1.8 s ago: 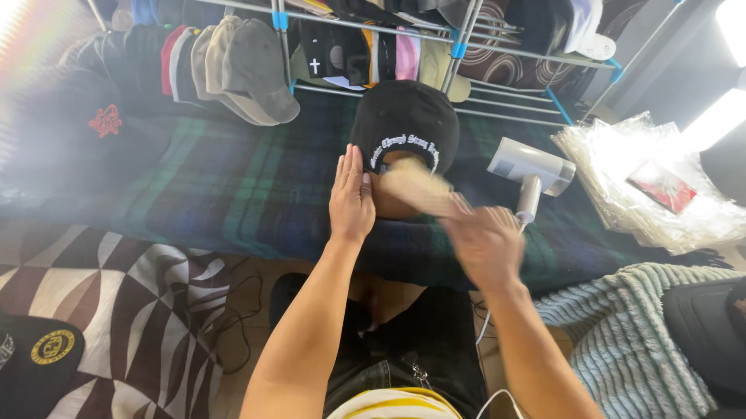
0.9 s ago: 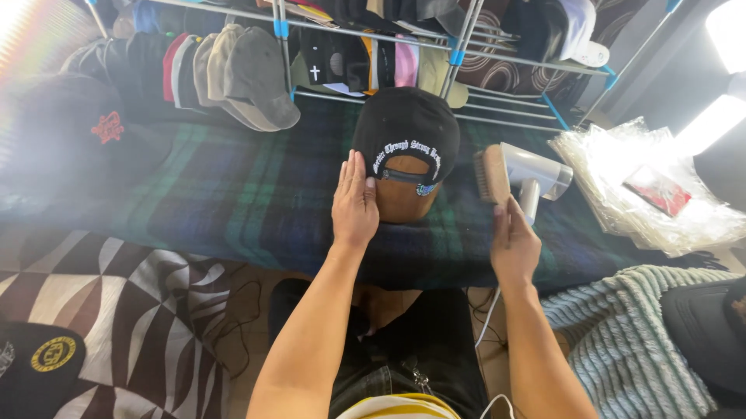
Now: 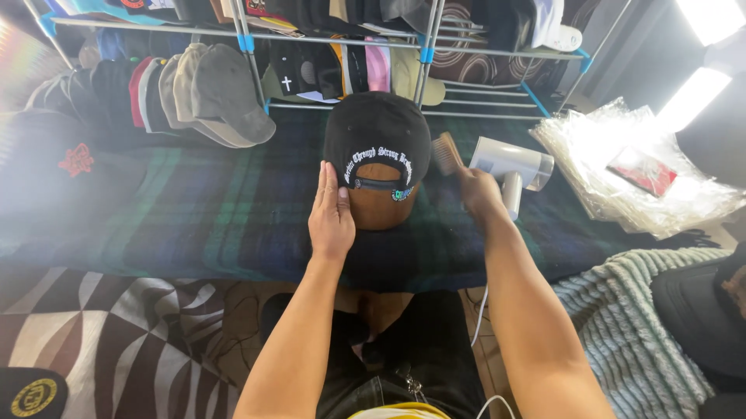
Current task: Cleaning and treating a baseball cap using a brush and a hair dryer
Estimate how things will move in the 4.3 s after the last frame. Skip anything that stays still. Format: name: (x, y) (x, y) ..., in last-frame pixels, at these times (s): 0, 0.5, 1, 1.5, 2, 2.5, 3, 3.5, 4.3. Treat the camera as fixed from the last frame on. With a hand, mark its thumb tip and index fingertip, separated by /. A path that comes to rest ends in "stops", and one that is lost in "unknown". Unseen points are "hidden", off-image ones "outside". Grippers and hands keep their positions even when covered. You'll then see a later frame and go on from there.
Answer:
wooden brush: (457, 168) (465, 189) (459, 196) stops
white handheld steamer (hair dryer): (512, 168) (512, 168) (513, 159) (545, 106) (315, 162) (208, 138) (274, 159) (273, 158) (324, 34)
left hand: (343, 188)/(331, 162) (340, 186)/(329, 159) (339, 184)/(329, 159) (395, 205)/(386, 177) (382, 182)/(373, 163) (271, 156)/(266, 157) (319, 178)/(319, 168) (324, 180)/(317, 170) (322, 70)/(308, 61)
right hand: (464, 176)/(460, 171) (458, 203)/(462, 195) (514, 180)/(520, 184) (512, 196)/(560, 168) (374, 234)/(380, 194) (444, 148)/(448, 141) (443, 151)/(424, 144) (447, 151)/(425, 144) (413, 99)/(415, 106)

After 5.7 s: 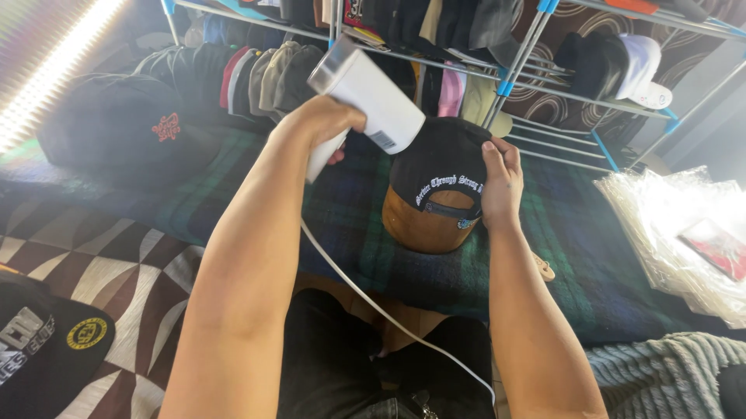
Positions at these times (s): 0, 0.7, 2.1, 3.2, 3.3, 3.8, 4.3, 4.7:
white handheld steamer (hair dryer): (362, 100) (350, 146) (372, 203) (480, 94) (478, 88) (446, 77) (405, 90) (370, 165)
left hand: (368, 129)/(347, 132) (354, 169)/(344, 178) (381, 224)/(372, 227) (452, 115)/(437, 101) (451, 111)/(439, 91) (427, 100)/(410, 69) (390, 128)/(375, 132) (389, 196)/(372, 202)
right hand: (489, 142)/(494, 137) (491, 144)/(495, 138) (489, 145)/(493, 140) (502, 151)/(491, 141) stops

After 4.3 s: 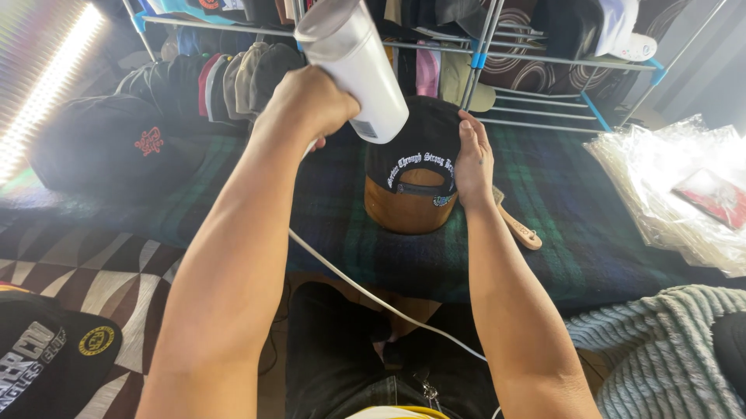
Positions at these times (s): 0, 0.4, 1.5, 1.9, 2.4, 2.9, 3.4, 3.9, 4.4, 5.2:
white handheld steamer (hair dryer): (352, 72) (335, 151) (356, 77) (399, 51) (331, 84) (320, 153) (299, 159) (495, 61) (441, 76) (472, 77)
left hand: (342, 111)/(331, 118) (356, 179)/(344, 187) (363, 119)/(337, 111) (382, 76)/(370, 43) (328, 108)/(315, 115) (328, 175)/(322, 183) (320, 190)/(309, 188) (487, 158)/(479, 108) (402, 183)/(370, 151) (403, 194)/(371, 162)
right hand: (467, 122)/(459, 114) (465, 125)/(461, 114) (465, 125)/(460, 113) (468, 123)/(461, 113) (466, 126)/(461, 114) (467, 126)/(463, 114) (474, 131)/(475, 123) (461, 96)/(493, 68) (457, 88)/(456, 87) (482, 90)/(496, 89)

